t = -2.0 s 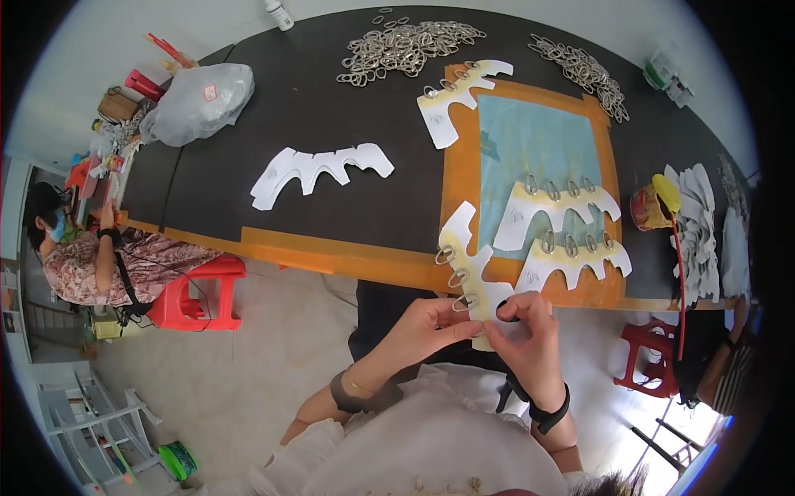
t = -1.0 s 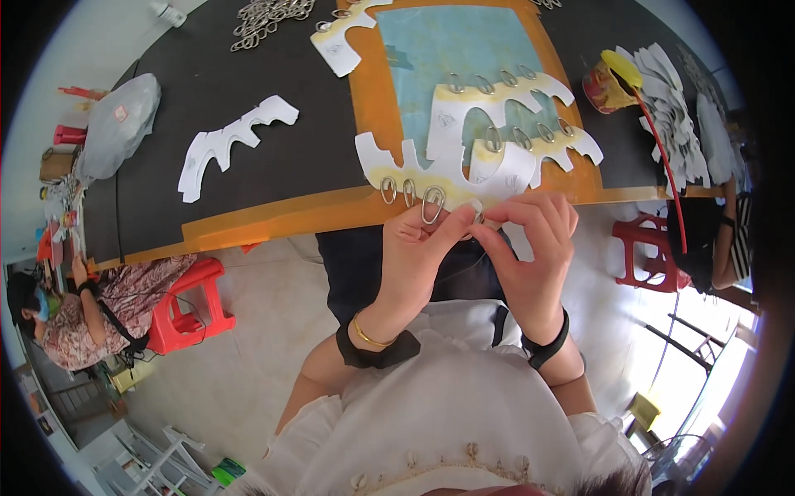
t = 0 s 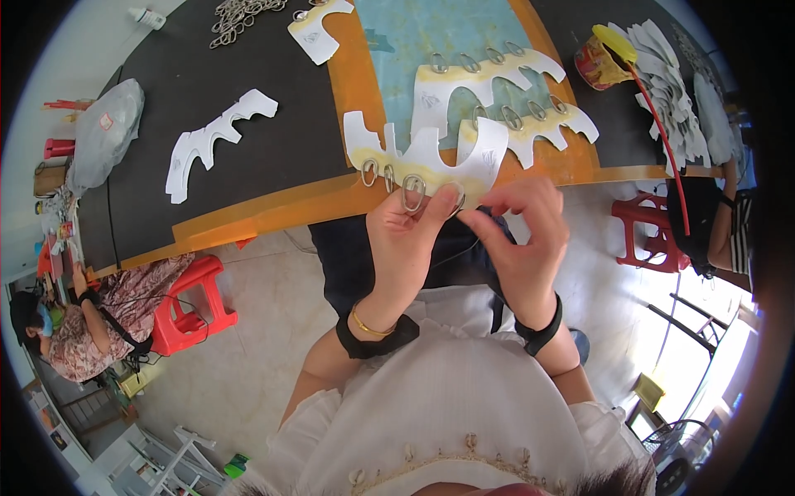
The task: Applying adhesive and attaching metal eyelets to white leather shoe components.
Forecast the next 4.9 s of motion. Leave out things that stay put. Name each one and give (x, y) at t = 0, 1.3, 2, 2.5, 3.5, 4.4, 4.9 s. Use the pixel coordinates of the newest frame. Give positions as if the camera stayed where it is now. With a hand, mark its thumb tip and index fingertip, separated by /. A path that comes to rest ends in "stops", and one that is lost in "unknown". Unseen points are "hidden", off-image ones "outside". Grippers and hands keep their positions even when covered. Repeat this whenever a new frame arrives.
left hand: (446, 192)/(447, 192) (447, 205)/(448, 196) (447, 206)/(437, 204) (444, 206)/(439, 191) (443, 202)/(437, 195) (438, 205)/(438, 200) (432, 201)/(434, 201)
right hand: (473, 211)/(489, 206) (471, 209)/(479, 203) (464, 214)/(469, 214) (469, 212)/(473, 212) (468, 212)/(472, 226) (461, 218)/(474, 230) (457, 216)/(455, 208)

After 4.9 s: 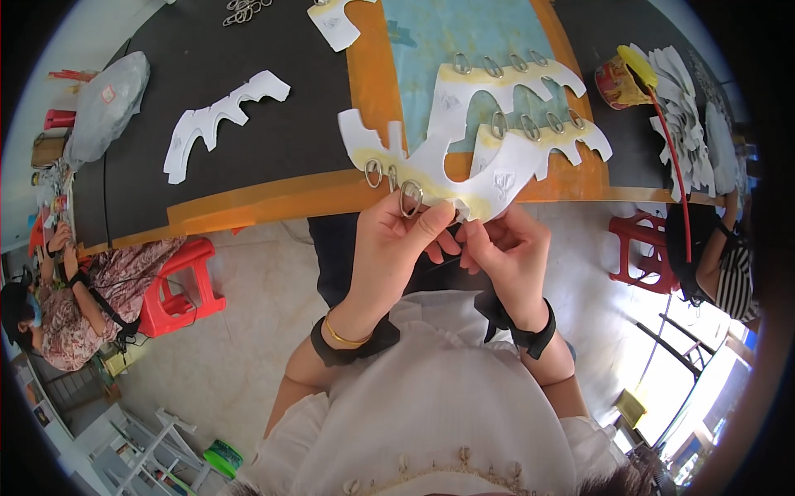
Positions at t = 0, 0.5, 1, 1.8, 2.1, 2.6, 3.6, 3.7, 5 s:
white leather shoe piece with metal eyelets: (425, 172) (433, 175) (423, 172) (430, 172) (425, 175) (430, 180) (432, 186) stops
left hand: (445, 206)/(445, 206) (432, 200)/(439, 216) (434, 197)/(435, 195) (437, 204)/(448, 198) (446, 217)/(441, 200) (449, 225)/(440, 213) (453, 229)/(449, 211) (452, 230)/(448, 213) (455, 222)/(455, 204)
right hand: (468, 223)/(465, 215) (450, 235)/(439, 216) (482, 303)/(502, 264) (461, 216)/(477, 217) (469, 213)/(476, 214) (443, 227)/(475, 219) (449, 243)/(491, 223) (443, 247)/(486, 226) (467, 218)/(533, 149)

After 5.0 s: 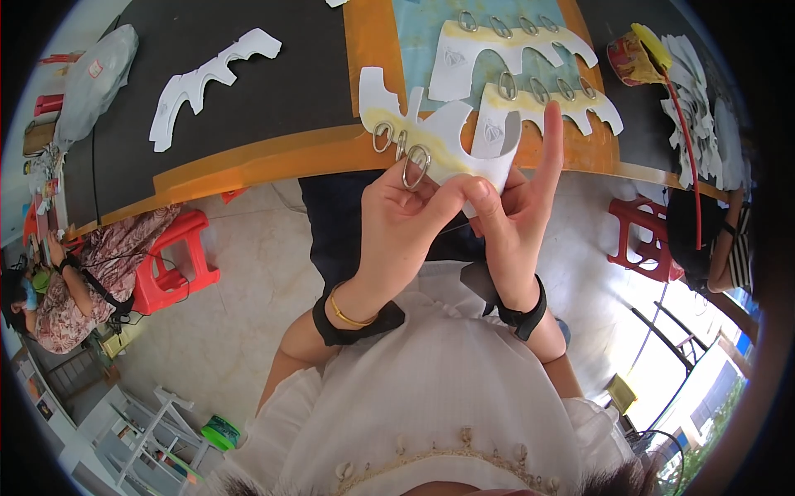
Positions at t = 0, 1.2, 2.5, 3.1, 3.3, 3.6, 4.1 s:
white leather shoe piece with metal eyelets: (436, 144) (429, 140) (413, 160) (418, 184) (422, 181) (417, 176) (413, 179)
left hand: (460, 184)/(460, 164) (445, 186)/(445, 187) (399, 195)/(411, 208) (399, 206)/(403, 221) (397, 204)/(411, 218) (392, 195)/(415, 182) (406, 198)/(421, 176)
right hand: (473, 178)/(545, 112) (505, 173)/(534, 111) (444, 207)/(472, 126) (447, 193)/(471, 119) (451, 192)/(466, 122) (448, 187)/(465, 122) (440, 192)/(478, 117)

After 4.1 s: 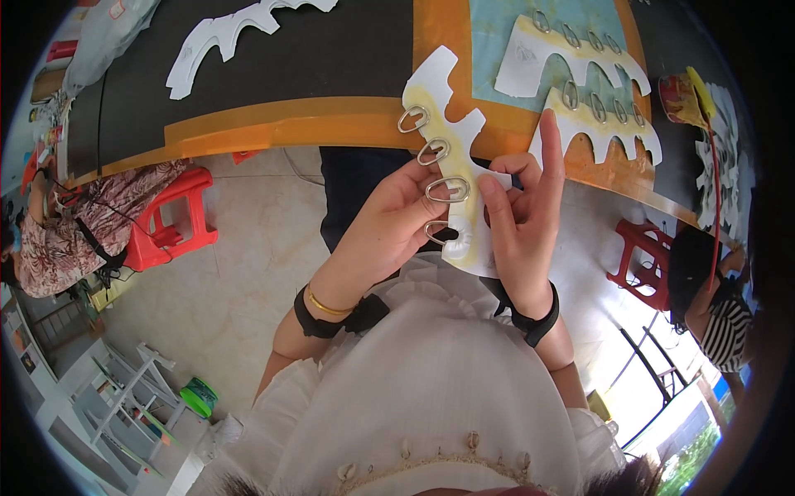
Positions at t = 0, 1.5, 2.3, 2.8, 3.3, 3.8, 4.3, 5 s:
white leather shoe piece with metal eyelets: (460, 167) (474, 144) (460, 132) (468, 135) (465, 134) (471, 154) (467, 141) (469, 155)
left hand: (452, 187)/(467, 166) (449, 169)/(466, 162) (450, 167)/(460, 159) (448, 162)/(468, 160) (437, 154)/(451, 148) (441, 174)/(453, 172) (439, 168)/(450, 161) (432, 167)/(444, 172)
right hand: (485, 186)/(537, 118) (485, 180)/(498, 177) (474, 175)/(481, 165) (481, 174)/(496, 168) (516, 148)/(516, 133) (490, 152)/(498, 101) (498, 172)/(513, 165) (486, 167)/(495, 136)

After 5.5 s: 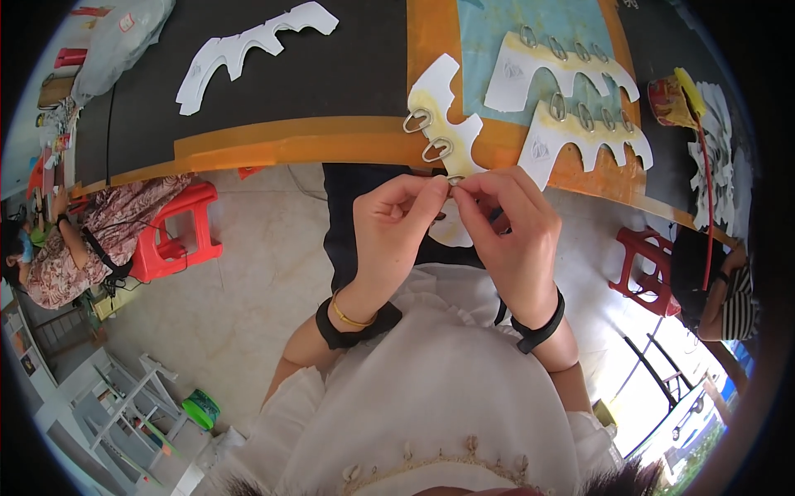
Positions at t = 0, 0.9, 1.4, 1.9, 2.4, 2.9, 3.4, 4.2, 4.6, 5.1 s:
white leather shoe piece with metal eyelets: (458, 159) (452, 162) (451, 159) (466, 177) (482, 179) (470, 168) (475, 169) (484, 170) stops
left hand: (439, 186)/(446, 189) (431, 173)/(443, 179) (443, 179)/(446, 180) (444, 184)/(452, 186) (450, 181)/(462, 190) (449, 178)/(454, 186) (451, 180)/(459, 175) (462, 202)/(462, 190) (470, 217)/(468, 203) (471, 202)/(471, 194)
right hand: (461, 198)/(471, 189) (468, 195)/(476, 189) (465, 199)/(472, 190) (503, 171)/(494, 138) (493, 174)/(518, 122) (478, 194)/(489, 184) (484, 194)/(494, 189) (491, 197)/(500, 193) (493, 204)/(497, 198) (486, 213)/(503, 204)

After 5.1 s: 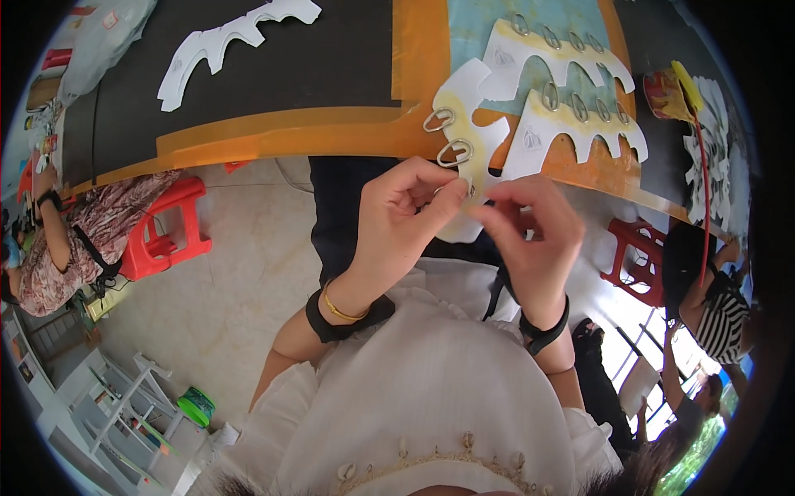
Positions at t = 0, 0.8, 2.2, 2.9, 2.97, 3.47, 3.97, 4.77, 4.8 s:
white leather shoe piece with metal eyelets: (473, 161) (467, 157) (467, 161) (467, 160) (464, 160) (445, 160) (423, 152) (427, 64) (429, 62)
left hand: (461, 193)/(462, 184) (459, 188)/(459, 183) (459, 198)/(455, 183) (455, 203)/(453, 187) (454, 201)/(453, 185) (435, 196)/(427, 186) (408, 166)/(405, 151) (398, 53)/(405, 19) (395, 51)/(409, 16)
right hand: (477, 203)/(495, 194) (477, 198)/(485, 194) (475, 202)/(498, 186) (476, 202)/(485, 189) (473, 204)/(484, 189) (536, 181)/(549, 174) (656, 182)/(660, 157) (589, 177)/(583, 151) (591, 178)/(586, 152)

